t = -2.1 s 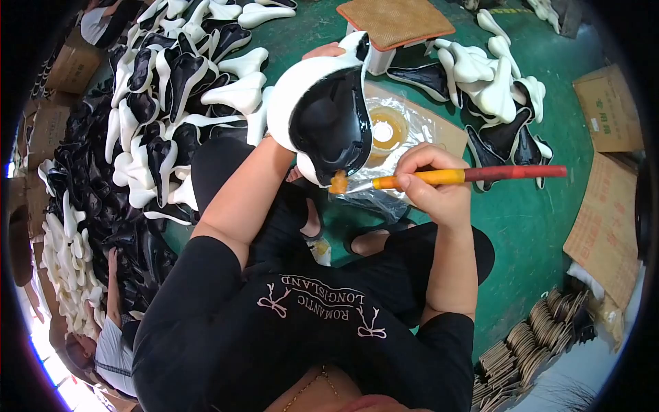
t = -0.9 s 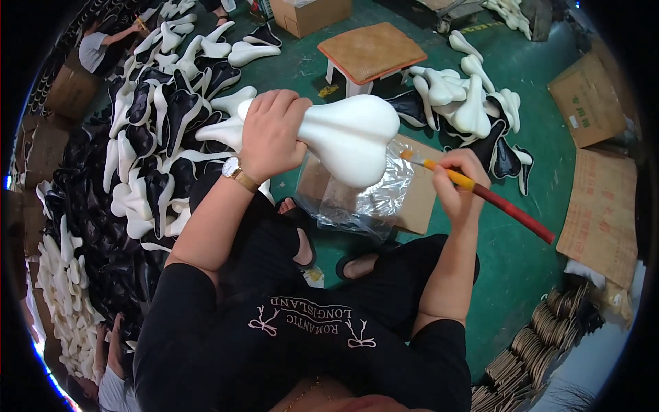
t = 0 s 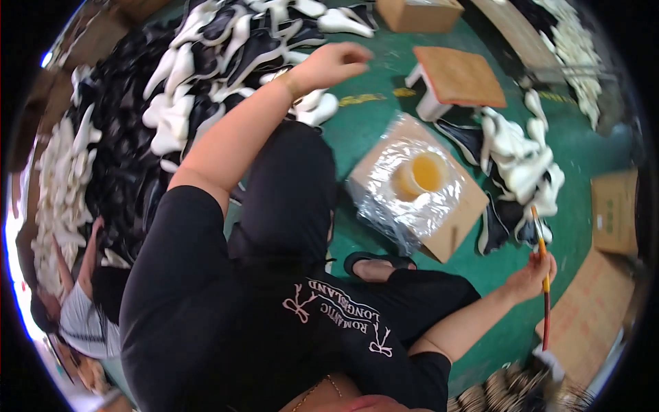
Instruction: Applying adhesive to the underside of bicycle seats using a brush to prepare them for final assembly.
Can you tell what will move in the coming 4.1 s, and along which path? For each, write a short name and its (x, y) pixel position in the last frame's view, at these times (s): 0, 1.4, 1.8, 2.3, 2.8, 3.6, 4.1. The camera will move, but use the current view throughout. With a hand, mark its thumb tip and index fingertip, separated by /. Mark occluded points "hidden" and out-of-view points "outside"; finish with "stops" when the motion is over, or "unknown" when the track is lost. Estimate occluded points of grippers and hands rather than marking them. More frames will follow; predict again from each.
brush with red and yellow handle: (544, 266) (509, 252) (501, 247) (506, 238) (460, 198) (491, 219) (491, 216)
white foam bicycle seat with black underside: hidden (221, 140) (233, 133) (206, 149) (329, 156) (384, 182) (395, 167)
left hand: (366, 69)/(368, 59) (204, 155)/(213, 140) (211, 131)/(222, 119) (195, 174)/(195, 151) (295, 152)/(335, 170) (386, 175)/(392, 163) (381, 203)/(393, 139)
right hand: (548, 257)/(548, 254) (500, 222)/(502, 222) (488, 216)/(491, 217) (488, 208)/(490, 207) (438, 184)/(442, 182) (463, 202)/(469, 198) (457, 204)/(457, 202)

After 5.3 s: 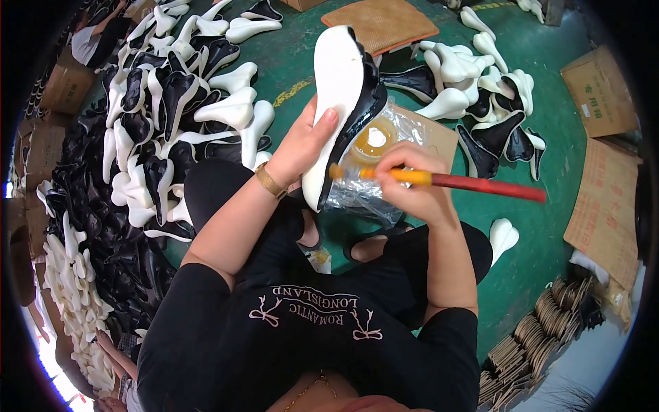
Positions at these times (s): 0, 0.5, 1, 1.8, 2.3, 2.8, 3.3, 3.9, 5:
brush with red and yellow handle: (429, 179) (453, 166) (419, 140) (460, 142) (461, 144) (461, 142) (428, 137) (461, 157) (488, 158)
white foam bicycle seat with black underside: (345, 105) (349, 101) (257, 115) (269, 164) (297, 180) (297, 166) (307, 161) (320, 160) (299, 110)
left hand: (338, 110)/(335, 89) (347, 109)/(340, 85) (251, 115)/(300, 109) (333, 169)/(335, 121) (339, 164)/(354, 133) (336, 147)/(345, 115) (337, 139)/(349, 112) (349, 134)/(363, 112) (298, 101)/(290, 66)
right hand: (381, 177)/(384, 171) (410, 144)/(414, 142) (392, 142)/(395, 138) (417, 132)/(419, 132) (424, 133)/(425, 133) (425, 122)/(428, 122) (394, 139)/(398, 138) (418, 150)/(422, 148) (455, 145)/(459, 141)

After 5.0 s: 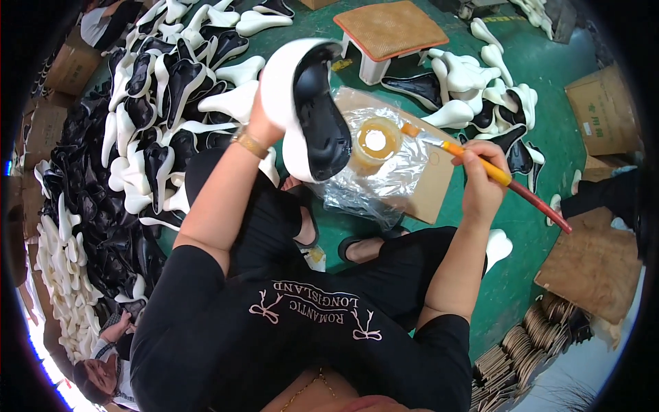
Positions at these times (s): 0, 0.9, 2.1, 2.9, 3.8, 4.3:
brush with red and yellow handle: (492, 171) (498, 177) (515, 163) (470, 159) (468, 161) (463, 166)
white foam bicycle seat with black underside: (307, 108) (341, 111) (494, 111) stops
white foam bicycle seat with black underside: (265, 116) (265, 116) (265, 116) (152, 83) (326, 168) (324, 151)
left hand: (311, 99)/(307, 64) (315, 119)/(325, 89) (272, 152)/(257, 133) (143, 111)/(181, 95) (306, 172)/(323, 162) (296, 177)/(315, 143)
right hand: (461, 156)/(466, 153) (475, 161)/(479, 161) (514, 153)/(511, 153) (441, 143)/(443, 140) (425, 147)/(429, 142) (426, 160)/(430, 156)

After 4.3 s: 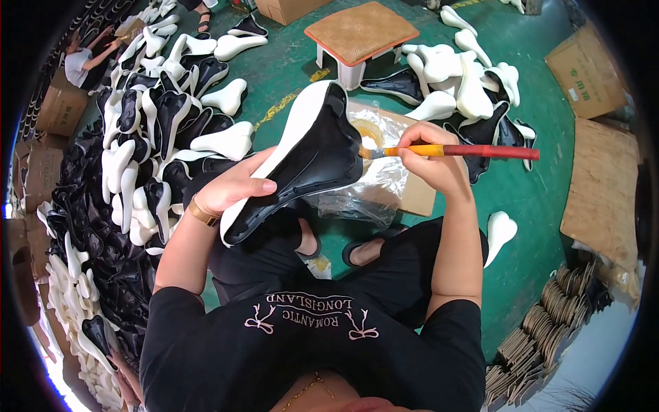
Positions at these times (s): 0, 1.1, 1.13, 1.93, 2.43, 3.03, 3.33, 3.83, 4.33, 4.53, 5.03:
brush with red and yellow handle: (443, 150) (441, 144) (439, 143) (416, 173) (435, 141) (441, 147) (440, 145) (451, 139) (448, 150) (451, 150) (429, 193)
white foam bicycle seat with black underside: (304, 160) (323, 128) (326, 128) (331, 106) (247, 82) (265, 139) (279, 170) (302, 190) (300, 162) (300, 165) (293, 147)
left hand: (278, 187)/(295, 154) (316, 182)/(303, 129) (317, 182)/(304, 128) (317, 123)/(314, 99) (293, 144)/(284, 115) (321, 173)/(312, 133) (330, 189)/(331, 132) (338, 162)/(349, 131) (338, 141)/(344, 107) (337, 139)/(342, 107) (323, 105)/(314, 76)
right hand: (404, 152)/(407, 147) (408, 134)/(409, 134) (405, 134)/(406, 134) (370, 175)/(372, 171) (395, 135)/(399, 134) (402, 138)/(406, 134) (401, 139)/(404, 135) (411, 135)/(411, 135) (416, 145)/(415, 144) (408, 144)/(410, 142) (378, 199)/(382, 194)

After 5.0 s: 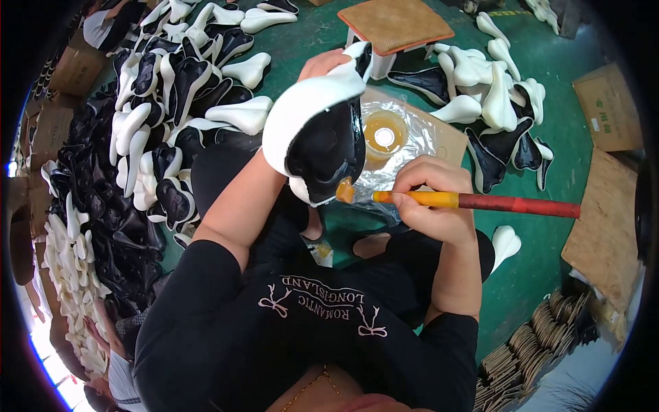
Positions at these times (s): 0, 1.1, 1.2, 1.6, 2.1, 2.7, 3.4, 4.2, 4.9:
brush with red and yellow handle: (453, 200) (513, 170) (487, 168) (506, 181) (575, 236) (547, 176) (495, 169) (455, 142) (479, 159)
white foam bicycle seat with black underside: (319, 129) (338, 88) (348, 100) (356, 104) (513, 85) (523, 149) (520, 222) stops
white foam bicycle seat with black underside: (176, 201) (176, 201) (176, 201) (176, 201) (176, 201) (176, 201) (175, 173) (321, 171) (339, 154)
left hand: (355, 91)/(351, 60) (287, 93)/(294, 65) (301, 99)/(315, 73) (309, 104)/(323, 77) (469, 148)/(480, 95) (178, 180)/(167, 178) (164, 170)/(170, 171) (306, 162)/(326, 144) (330, 161)/(345, 126)
right hand: (401, 197)/(406, 193) (491, 147)/(494, 143) (448, 144)/(455, 136) (476, 154)/(481, 154) (579, 212)/(581, 208) (539, 155)/(539, 151) (460, 132)/(466, 132) (419, 133)/(423, 130) (439, 153)/(442, 149)

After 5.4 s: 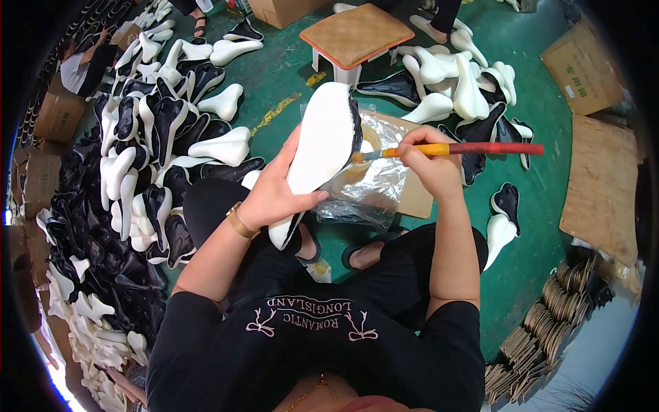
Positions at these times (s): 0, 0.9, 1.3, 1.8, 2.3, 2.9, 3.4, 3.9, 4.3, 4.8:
brush with red and yellow handle: (447, 149) (444, 142) (427, 168) (442, 164) (441, 141) (454, 138) (414, 143) (446, 143) (439, 177) (419, 173)
white foam bicycle seat with black underside: (319, 154) (312, 129) (335, 121) (319, 102) (258, 157) (303, 203) (306, 180) (307, 174) (299, 155) (283, 135)
left hand: (324, 198)/(305, 126) (302, 120)/(312, 111) (327, 124)/(326, 102) (305, 110)/(304, 85) (301, 165)/(298, 129) (318, 178)/(332, 151) (325, 155)/(336, 128) (328, 150)/(340, 126) (317, 123)/(326, 100) (293, 95)/(286, 74)
right hand: (397, 154)/(400, 152) (398, 138)/(399, 137) (384, 162)/(386, 159) (390, 167)/(393, 164) (399, 132)/(400, 130) (411, 131)/(410, 132) (382, 146)/(385, 145) (403, 139)/(403, 139) (392, 184)/(393, 181) (380, 177)/(380, 173)

